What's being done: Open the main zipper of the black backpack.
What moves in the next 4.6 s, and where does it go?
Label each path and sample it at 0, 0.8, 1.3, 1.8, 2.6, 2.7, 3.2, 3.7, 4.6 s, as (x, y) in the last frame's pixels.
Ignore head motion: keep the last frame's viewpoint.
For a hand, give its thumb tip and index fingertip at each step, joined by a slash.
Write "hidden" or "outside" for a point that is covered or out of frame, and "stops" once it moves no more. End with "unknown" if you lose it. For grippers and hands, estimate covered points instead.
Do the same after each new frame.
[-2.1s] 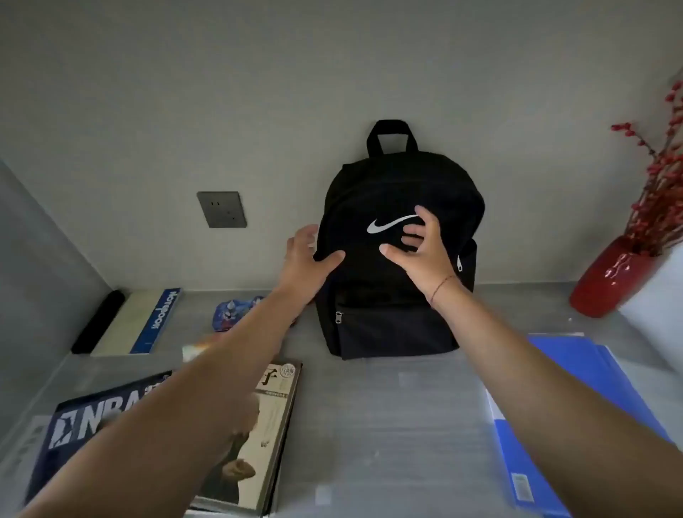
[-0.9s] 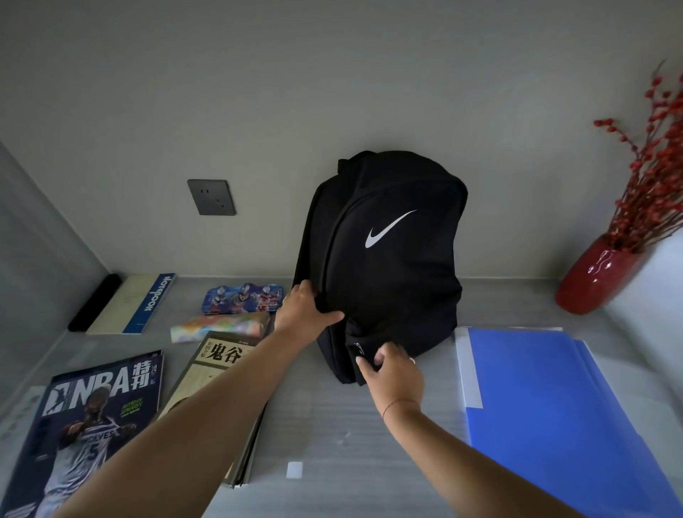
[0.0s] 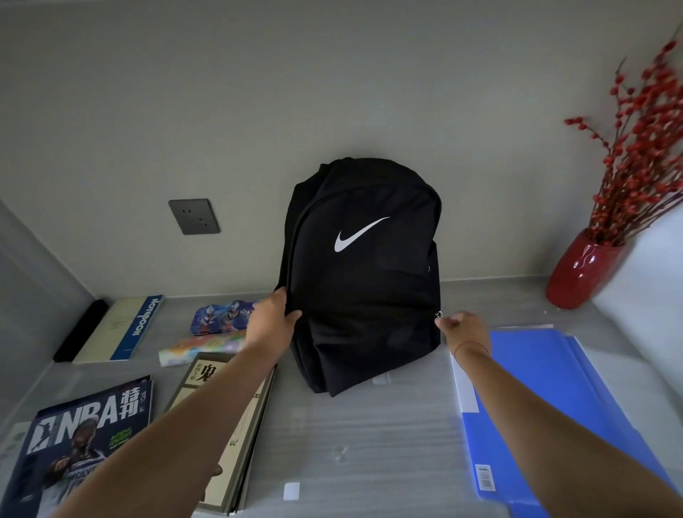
black Nike backpack: (363, 273) (363, 287) (353, 284) (367, 333) (388, 413) (386, 415) (340, 389) (352, 404) (331, 390)
left hand: (296, 310)/(288, 295) (308, 235)/(301, 239) (331, 180)/(327, 201) (282, 296)/(292, 316) (337, 371)/(334, 360) (329, 362)/(331, 362) (284, 319)/(292, 329) (362, 307)/(372, 292) (385, 288)/(387, 285)
right hand: (440, 319)/(444, 334) (441, 222)/(435, 239) (372, 194)/(345, 179) (376, 259)/(334, 268) (345, 334)/(342, 330) (343, 339)/(341, 339) (332, 356)/(347, 375) (365, 308)/(367, 310) (403, 282)/(396, 285)

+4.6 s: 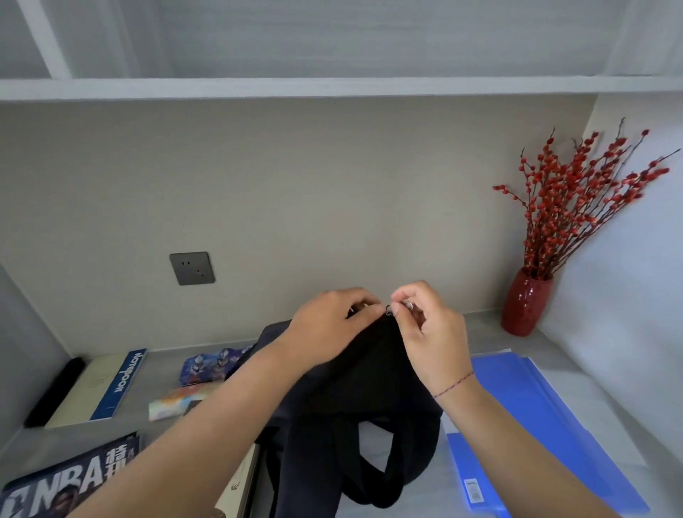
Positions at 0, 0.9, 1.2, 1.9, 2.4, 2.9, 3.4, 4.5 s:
black Nike backpack: (347, 393) (330, 395) (334, 431) (361, 466) (363, 467) (365, 463) (373, 434) (357, 437)
left hand: (383, 308)/(382, 308) (390, 298)/(377, 303) (352, 316)/(339, 308) (341, 328)/(337, 338) (288, 414)/(275, 435) (304, 410)/(295, 418) (317, 383)/(307, 399) (332, 383)/(304, 367)
right hand: (396, 303)/(391, 304) (431, 326)/(427, 321) (438, 364)/(432, 360) (406, 409)/(396, 373) (424, 371)/(429, 393) (414, 377)/(421, 390) (416, 357)/(420, 372) outside/(363, 500)

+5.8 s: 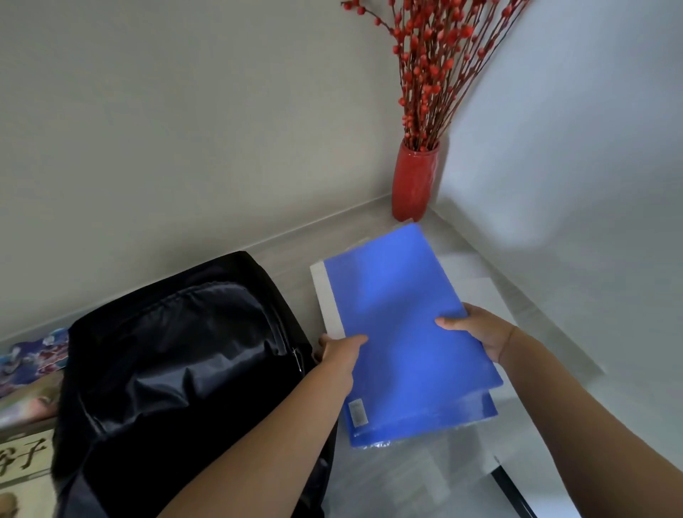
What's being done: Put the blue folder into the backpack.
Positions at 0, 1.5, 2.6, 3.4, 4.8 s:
black Nike backpack: (187, 385) (187, 385) (214, 394) (220, 380) (224, 387)
blue folders: (403, 331) (189, 350) outside outside (250, 508)
left hand: (366, 332)/(328, 337) (68, 390)/(125, 394) (166, 447)/(178, 428) (169, 439)/(185, 411) (201, 423)/(223, 400)
right hand: (433, 326)/(426, 314) (250, 371)/(243, 357) outside (309, 514)/(318, 512) outside/(319, 508)

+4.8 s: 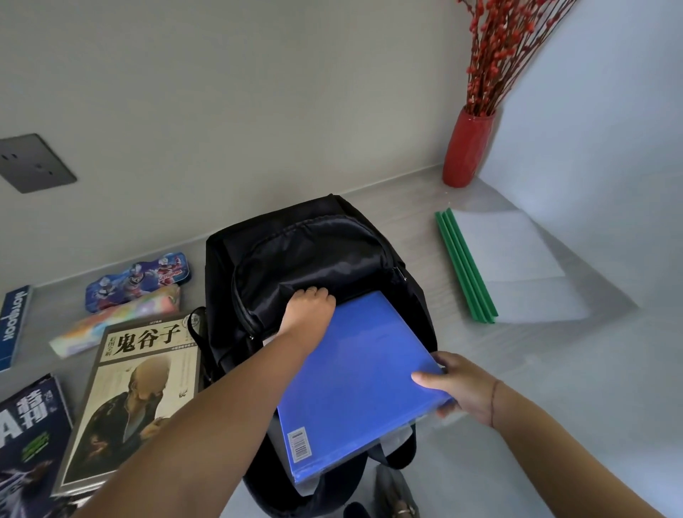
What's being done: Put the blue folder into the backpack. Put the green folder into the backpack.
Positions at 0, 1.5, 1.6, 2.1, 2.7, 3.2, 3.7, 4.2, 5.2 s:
black Nike backpack: (315, 299) (315, 302) (313, 301) (283, 281) stops
blue folders: (352, 374) (330, 331) (328, 332) (321, 351) stops
clear folders with green spines: (507, 265) (507, 265) (507, 265) (507, 265) (507, 265) (500, 269) (507, 270) (532, 207) (476, 219)
left hand: (308, 314)/(323, 300) (280, 309)/(285, 300) (281, 305)/(282, 301) (364, 282)/(347, 247) (485, 247)/(462, 224) (479, 242)/(437, 247) (493, 253)/(477, 255) (512, 211)/(507, 195) (448, 231)/(442, 214)
right hand: (412, 377)/(411, 372) (368, 330)/(365, 336) (364, 325)/(363, 332) (404, 290)/(398, 288) (511, 247)/(527, 234) (539, 257)/(556, 260) (547, 268)/(550, 269) (562, 231)/(567, 220) (506, 237)/(500, 236)

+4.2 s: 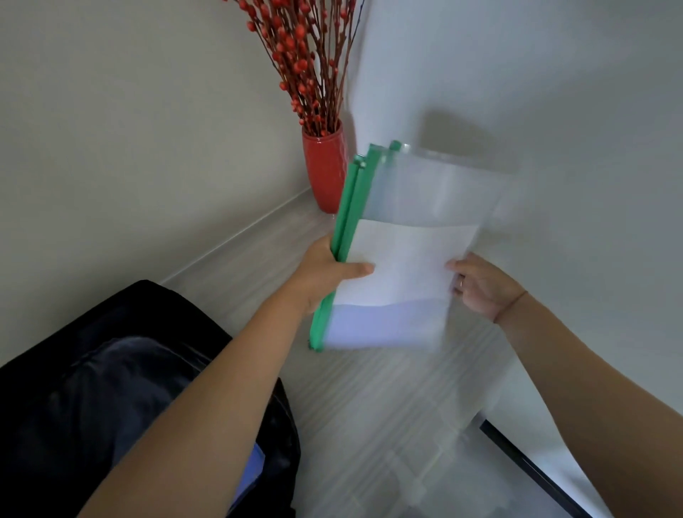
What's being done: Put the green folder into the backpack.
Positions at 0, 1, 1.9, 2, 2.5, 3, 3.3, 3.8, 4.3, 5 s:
black Nike backpack: (123, 406) (123, 406) (123, 406) (123, 406) (123, 406) (123, 406) (150, 421) (162, 423) (162, 426) (156, 426)
clear folders with green spines: (397, 254) (340, 280) (332, 262) (321, 273) (219, 430) outside outside outside outside outside
left hand: (370, 273)/(365, 247) (308, 310)/(298, 284) (293, 278)/(285, 270) (279, 278)/(269, 275) (155, 449)/(153, 432) outside outside/(76, 490) (81, 495)/(64, 484) outside outside
right hand: (443, 266)/(444, 254) (382, 292)/(379, 286) (375, 269)/(372, 269) (363, 271)/(359, 269) (273, 396)/(272, 378) outside outside outside (265, 515)/outside (233, 489)/(233, 491)

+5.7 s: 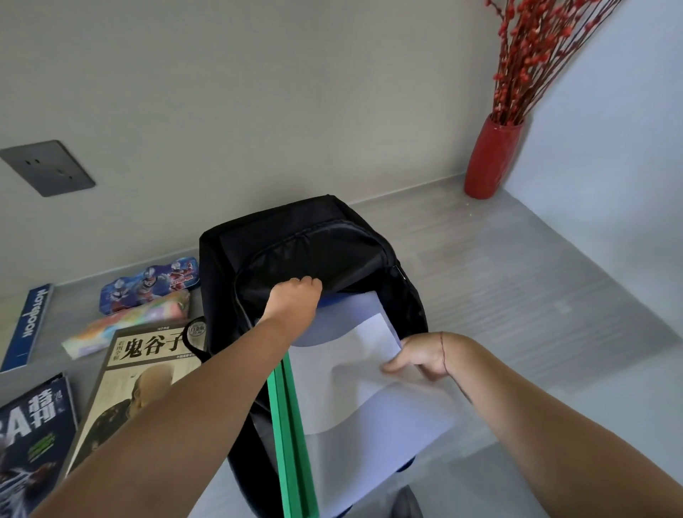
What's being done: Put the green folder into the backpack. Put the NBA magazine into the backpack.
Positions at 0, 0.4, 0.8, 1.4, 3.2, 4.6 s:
black Nike backpack: (312, 304) (311, 299) (311, 298) (316, 304) (335, 302) (239, 314)
clear folders with green spines: (352, 395) (357, 400) (359, 391) (343, 367) (350, 329) (281, 360)
left hand: (298, 297)/(306, 288) (312, 293)/(317, 278) (316, 288)/(320, 278) (284, 328)/(291, 309) (291, 324)/(311, 307) outside
right hand: (384, 372)/(371, 369) (378, 364)/(374, 372) (371, 357)/(370, 365) (387, 346)/(380, 347) (366, 337)/(368, 335) (4, 456)/(31, 423)

